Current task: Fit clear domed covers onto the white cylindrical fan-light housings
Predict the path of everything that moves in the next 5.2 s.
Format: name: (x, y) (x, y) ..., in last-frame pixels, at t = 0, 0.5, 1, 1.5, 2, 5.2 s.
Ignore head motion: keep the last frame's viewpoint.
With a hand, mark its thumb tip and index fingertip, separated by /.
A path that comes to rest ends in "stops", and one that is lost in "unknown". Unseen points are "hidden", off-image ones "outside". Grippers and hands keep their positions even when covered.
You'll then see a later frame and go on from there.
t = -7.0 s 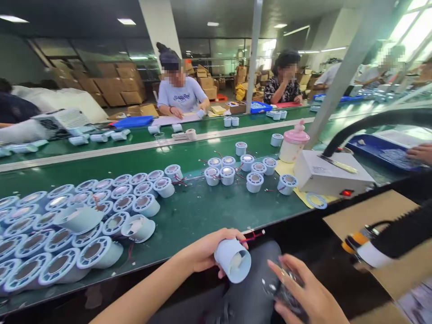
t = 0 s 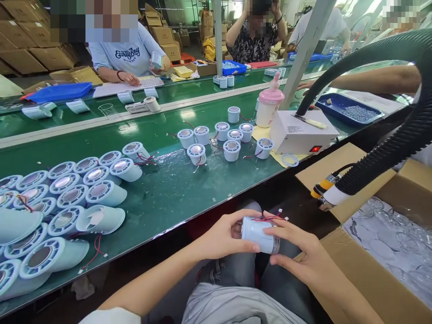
white cylindrical housing: (257, 235) (258, 240) (259, 244) (259, 246) (284, 223) hidden
clear domed cover: (275, 239) (278, 245) (280, 248) (281, 251) (299, 240) hidden
white cylindrical housing: (196, 154) (196, 154) (196, 154) (196, 154) (196, 154) (219, 197)
left hand: (263, 254)/(265, 216) (261, 276)/(268, 221) (260, 279)/(268, 223) (259, 282)/(268, 224) (281, 243)/(284, 196) (222, 178)/(226, 191)
right hand: (271, 255)/(263, 232) (274, 257)/(269, 233) (279, 244)/(271, 230) (278, 228)/(268, 239) (302, 220)/(289, 227) (263, 244)/(255, 222)

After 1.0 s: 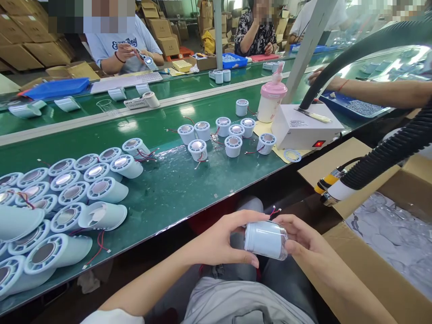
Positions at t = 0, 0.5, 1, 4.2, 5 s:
white cylindrical housing: (263, 239) (262, 242) (284, 220) hidden hidden
clear domed cover: (283, 244) (283, 246) (301, 235) hidden hidden
white cylindrical housing: (198, 149) (198, 149) (198, 149) (221, 193) (254, 223)
left hand: (263, 274)/(270, 218) (262, 277)/(271, 220) (284, 239)/(286, 192) (223, 174)/(227, 187) (261, 251)/(262, 211)
right hand: (282, 240)/(273, 225) (281, 223)/(270, 235) (304, 215)/(291, 222) (265, 240)/(257, 218) (276, 216)/(279, 238)

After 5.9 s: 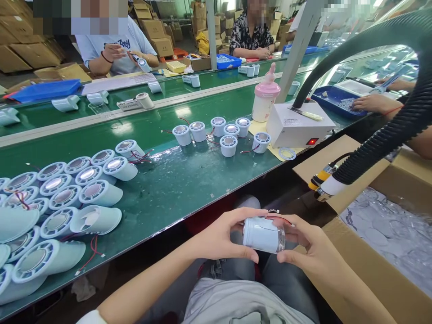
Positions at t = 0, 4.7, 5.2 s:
white cylindrical housing: (261, 234) (3, 230) (3, 230)
white cylindrical housing: (101, 193) (101, 193) (87, 199)
left hand: (261, 269)/(271, 215) outside (119, 202)/(107, 197)

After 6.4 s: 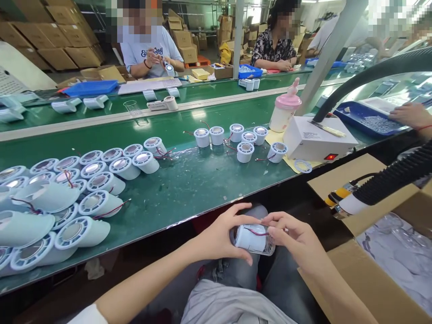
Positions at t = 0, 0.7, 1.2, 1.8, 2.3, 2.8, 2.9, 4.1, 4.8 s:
clear domed cover: (269, 241) (274, 244) (275, 247) (277, 249) (277, 247) (277, 247) (274, 247) hidden hidden
white cylindrical housing: (250, 238) (255, 240) (255, 243) (256, 244) (255, 244) (256, 245) (255, 245) (174, 121) (174, 121)
white cylindrical housing: (145, 162) (145, 162) (145, 162) (145, 162) (145, 162) (145, 162) (145, 162) (145, 162) (168, 199)
left hand: (256, 272)/(262, 225) (258, 276)/(266, 220) (255, 278)/(263, 222) (254, 282)/(264, 225) (255, 275)/(262, 228) (253, 280)/(262, 220) (252, 274)/(260, 219) unknown
right hand: (268, 226)/(273, 244) (271, 258)/(266, 234) (274, 248)/(265, 228) (273, 226)/(265, 237) (274, 225)/(259, 245) (271, 267)/(264, 226) (270, 268)/(263, 229) unknown

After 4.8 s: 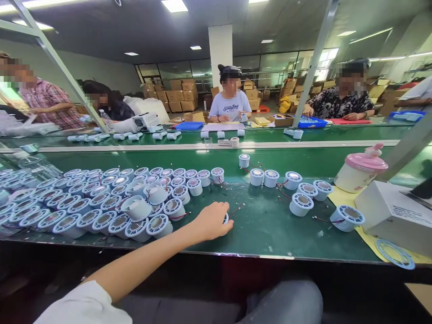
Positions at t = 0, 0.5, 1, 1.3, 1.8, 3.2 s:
white cylindrical housing: (224, 219) (284, 287) (302, 298) (301, 302) (308, 313) (308, 307)
clear domed cover: hidden (313, 296) (324, 315) (325, 321) outside outside
left hand: (232, 223)/(229, 217) (300, 303)/(296, 284) outside/(316, 284) outside/(310, 280) outside/(323, 290) outside/(315, 285)

